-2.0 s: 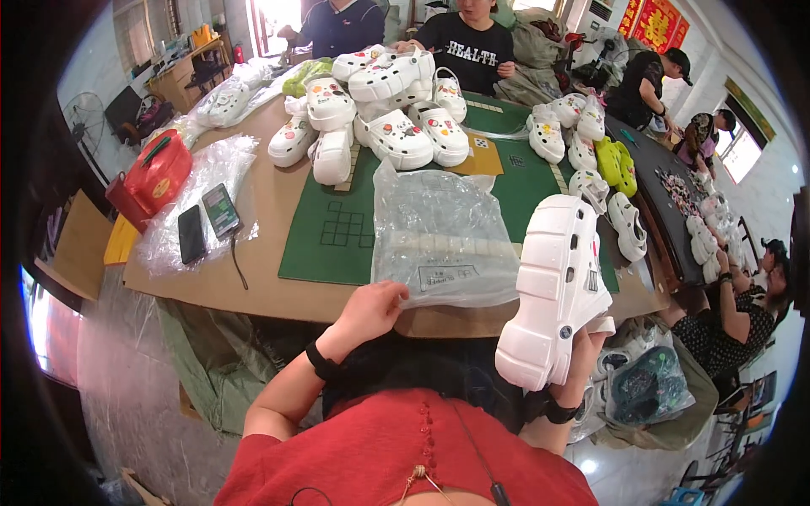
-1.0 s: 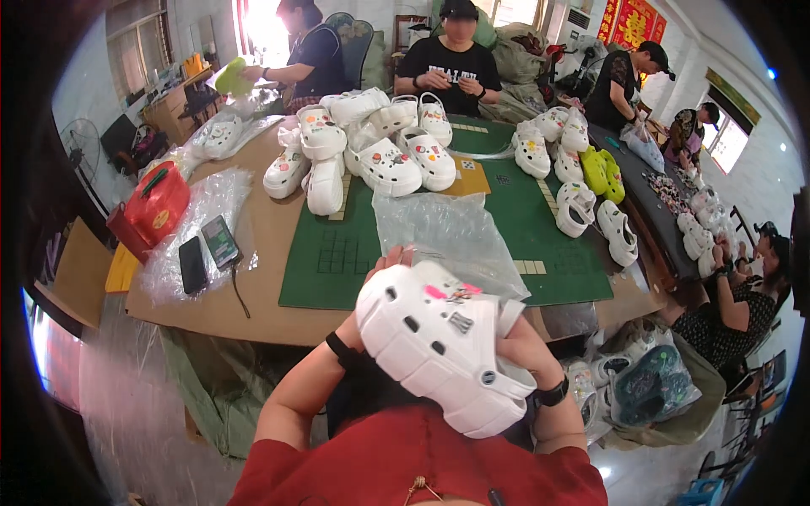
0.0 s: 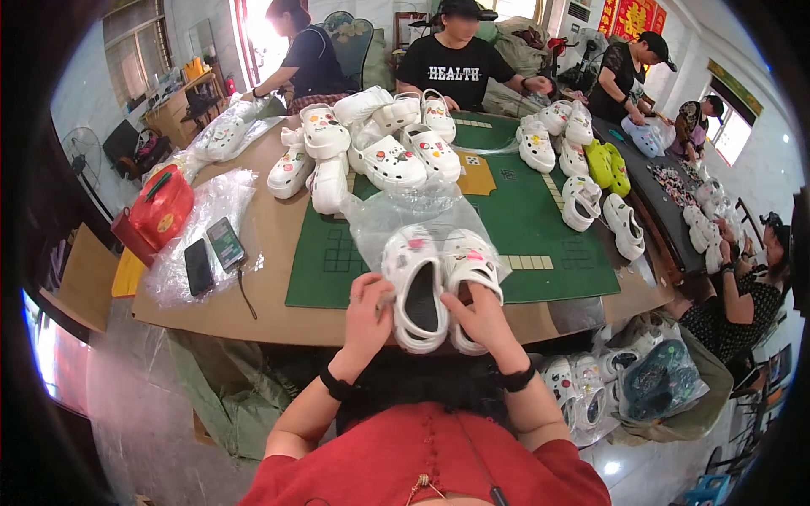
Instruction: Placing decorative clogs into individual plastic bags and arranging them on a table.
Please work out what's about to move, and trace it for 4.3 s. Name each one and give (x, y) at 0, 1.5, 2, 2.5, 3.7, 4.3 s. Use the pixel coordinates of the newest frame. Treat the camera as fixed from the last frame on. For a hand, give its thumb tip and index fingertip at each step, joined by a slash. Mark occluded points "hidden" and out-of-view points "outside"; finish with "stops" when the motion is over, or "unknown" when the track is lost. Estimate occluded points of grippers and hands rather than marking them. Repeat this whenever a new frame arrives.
pair of white platform clogs with charms: (440, 286) (439, 283) (440, 279) (437, 280) (446, 227) (445, 229)
clear plastic bag: (420, 228) (455, 233) (450, 233) (444, 249) stops
left hand: (387, 303)/(388, 287) (413, 341)/(387, 276) (399, 312)/(390, 279) (383, 317)/(371, 292) (365, 301)/(360, 292) (364, 303)/(363, 292)
right hand: (447, 300)/(459, 280) (475, 350)/(497, 305) (472, 328)/(501, 270) (476, 333)/(500, 291) (524, 312)/(530, 304) (533, 303)/(530, 312)

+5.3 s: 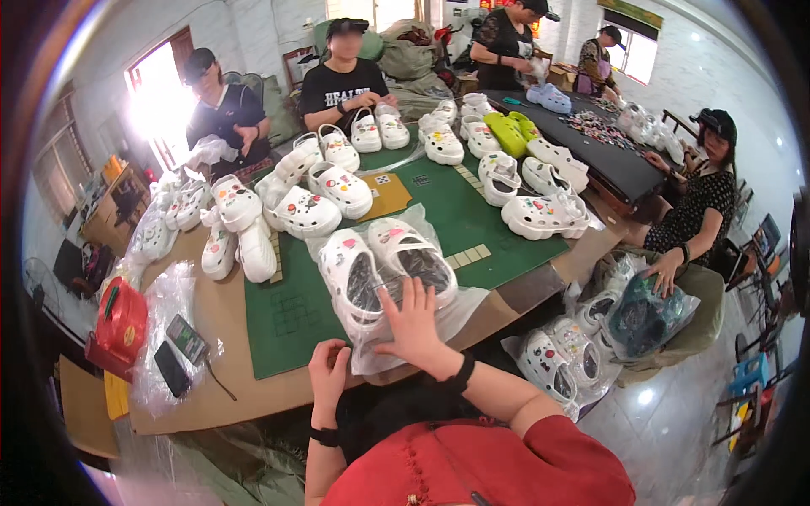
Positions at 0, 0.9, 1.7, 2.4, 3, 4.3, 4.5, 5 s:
pair of white platform clogs with charms: (383, 266) (461, 242) (656, 289) (639, 296) stops
clear plastic bag: (395, 288) (450, 264) (656, 293) (638, 294) stops
white clog with green and rainbow charms: (544, 218) (544, 218) (544, 218) (531, 213) (500, 227) (362, 286) stops
white clog with pink charms: hidden hidden hidden hidden (531, 236) (479, 271) (421, 247) (390, 270)
clear plastic bag with barcode: hidden hidden hidden hidden hidden (390, 277) (376, 292) (381, 290)
left hand: (345, 352)/(342, 345) (344, 355)/(343, 352) (351, 354)/(348, 352) (343, 355)/(341, 354) (348, 354)/(346, 352) (416, 325)/(403, 299) (388, 341)/(381, 321) (415, 335)/(350, 297)
right hand: (378, 341)/(384, 292) (433, 325)/(449, 305) (610, 328)/(630, 318) (559, 226)/(565, 209) (520, 234)/(530, 221) (483, 300)/(498, 279) (460, 291)/(460, 273) (385, 262)/(376, 249)

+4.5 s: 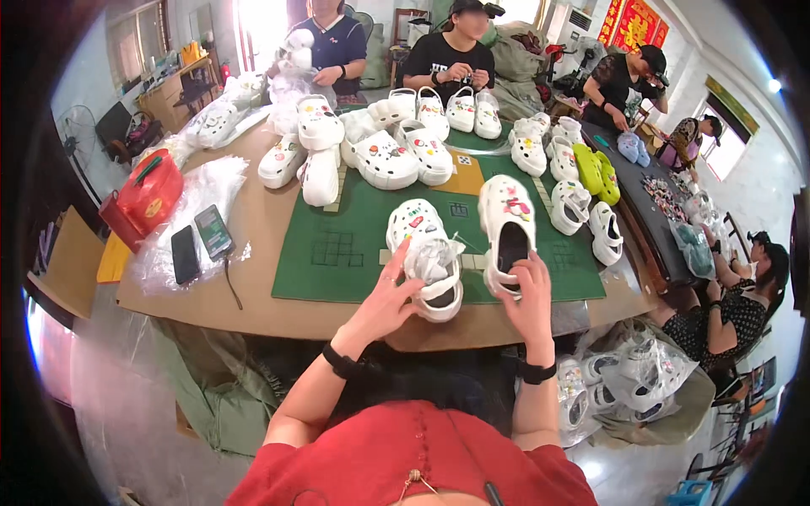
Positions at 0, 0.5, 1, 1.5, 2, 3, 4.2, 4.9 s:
white clog with green and rainbow charms: (424, 257) (424, 253) (436, 242) (437, 239) stops
white clog with pink charms: (508, 235) (487, 241) stops
clear plastic bag with barcode: (430, 259) (434, 259) (443, 217) (414, 252) (365, 298) (354, 284) (373, 254) (346, 280)
left hand: (420, 310)/(423, 288) (447, 315)/(404, 254) (452, 301)/(423, 239) (396, 311)/(352, 231) (372, 285)/(356, 250) (282, 293)/(300, 279) (384, 326)/(398, 331) (352, 344)/(334, 297)
right hand: (505, 292)/(515, 275) (455, 235)/(452, 220) (456, 249)/(455, 245) (462, 267)/(475, 265) (420, 311)/(439, 284) (427, 275)/(464, 235) (402, 285)/(394, 254) (403, 317)/(399, 291)

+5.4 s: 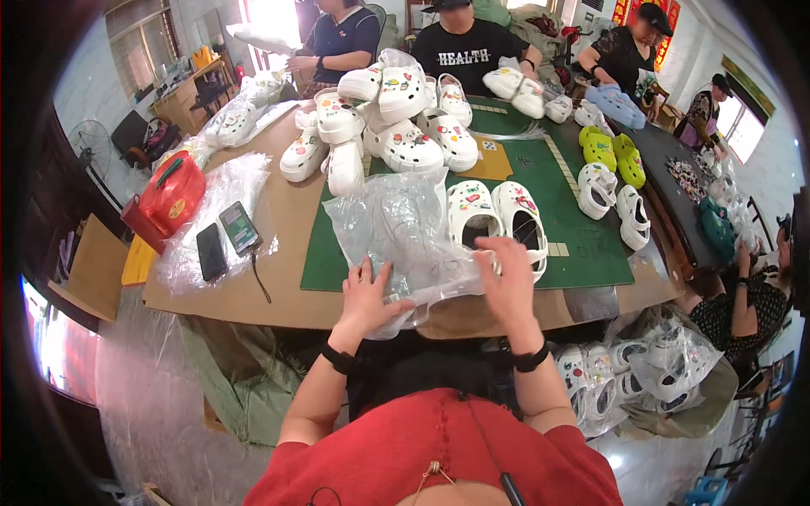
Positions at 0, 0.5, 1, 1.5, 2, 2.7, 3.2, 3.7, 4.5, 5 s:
white clog with green and rainbow charms: (473, 223) (473, 223) (473, 223) (472, 200) (470, 207) (481, 234) (471, 206) stops
clear plastic bag with slipper print: hidden hidden hidden hidden (471, 211) (466, 182) (452, 199) (410, 234) (421, 236) (347, 253)
left hand: (409, 306)/(387, 264) (409, 306)/(388, 265) (412, 307)/(390, 267) (408, 305)/(387, 267) (413, 302)/(399, 256) (471, 290)/(468, 241) (401, 235)/(411, 192) (344, 215)/(352, 204) (355, 241)/(381, 241) (301, 245)/(293, 190)
right hand: (472, 261)/(482, 240) (476, 237)/(485, 228) (483, 230)/(489, 229) (499, 217)/(505, 216) (481, 217)/(488, 210) (513, 193)/(509, 191) (484, 228)/(499, 210) (520, 261)/(524, 262) (486, 265)/(508, 256) (588, 272)/(586, 262)

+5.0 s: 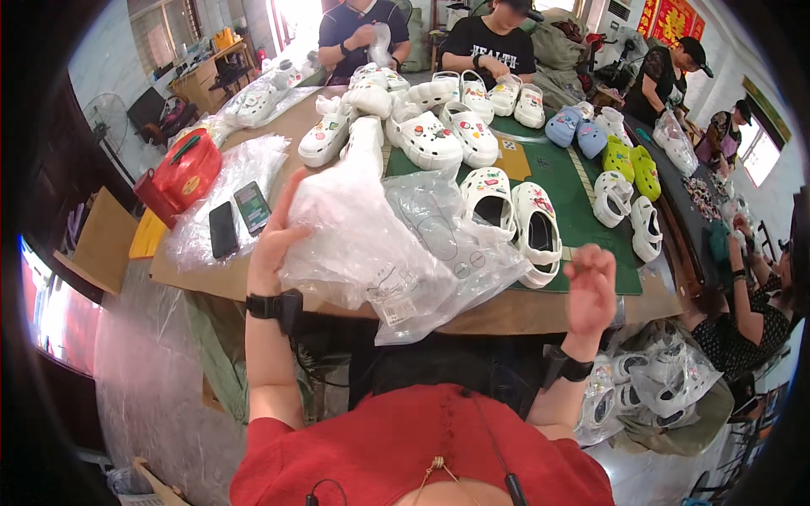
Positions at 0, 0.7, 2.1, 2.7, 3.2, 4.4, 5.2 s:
white clog with green and rainbow charms: (487, 206) (487, 206) (487, 206) (487, 206) (487, 206) (487, 206) (641, 187)
white clog with pink charms: (537, 233) (537, 233) (537, 233) (537, 233) (537, 233) (534, 226) (600, 233)
clear plastic bag with slipper print: (358, 240) (442, 235) (393, 233) (395, 262) (501, 124) (390, 230) (451, 223)
left hand: (312, 229)/(308, 173) (385, 234)/(392, 212) (313, 219)/(315, 217) (369, 308)/(378, 283) (378, 305)/(401, 284) (382, 326)/(395, 290) (452, 298)/(466, 279)
right hand: (598, 277)/(596, 266) (494, 206)/(489, 198) (484, 258)/(494, 234) (454, 304)/(469, 275) (607, 122)/(613, 95) (484, 278)/(506, 226) (595, 220)/(633, 210)

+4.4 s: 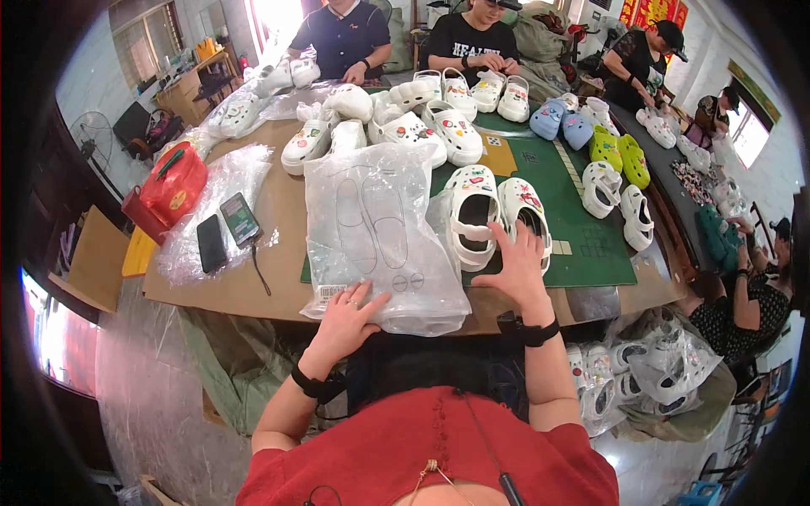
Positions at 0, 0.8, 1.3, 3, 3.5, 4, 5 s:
white clog with green and rainbow charms: (472, 216) (631, 180) (542, 242) (469, 340) (473, 343) (481, 322) (414, 280)
white clog with pink charms: (525, 223) (592, 227) (578, 241) (485, 269) (493, 285) (529, 278) (475, 268)
clear plastic bag with slipper print: (380, 234) (441, 225) (444, 226) (430, 210) (440, 208) (453, 212) (425, 199)
left hand: (377, 330)/(388, 294) (446, 299)/(458, 279) (444, 304)/(454, 275) (436, 271)/(441, 237) (426, 264)/(444, 241) (435, 273)/(437, 264) (380, 282)/(359, 250)
right hand: (476, 277)/(496, 225) (586, 214)/(624, 202) (559, 295)/(569, 265) (509, 324)/(497, 299) (505, 334)/(508, 318) (511, 317)/(521, 306) (509, 272)/(515, 241)

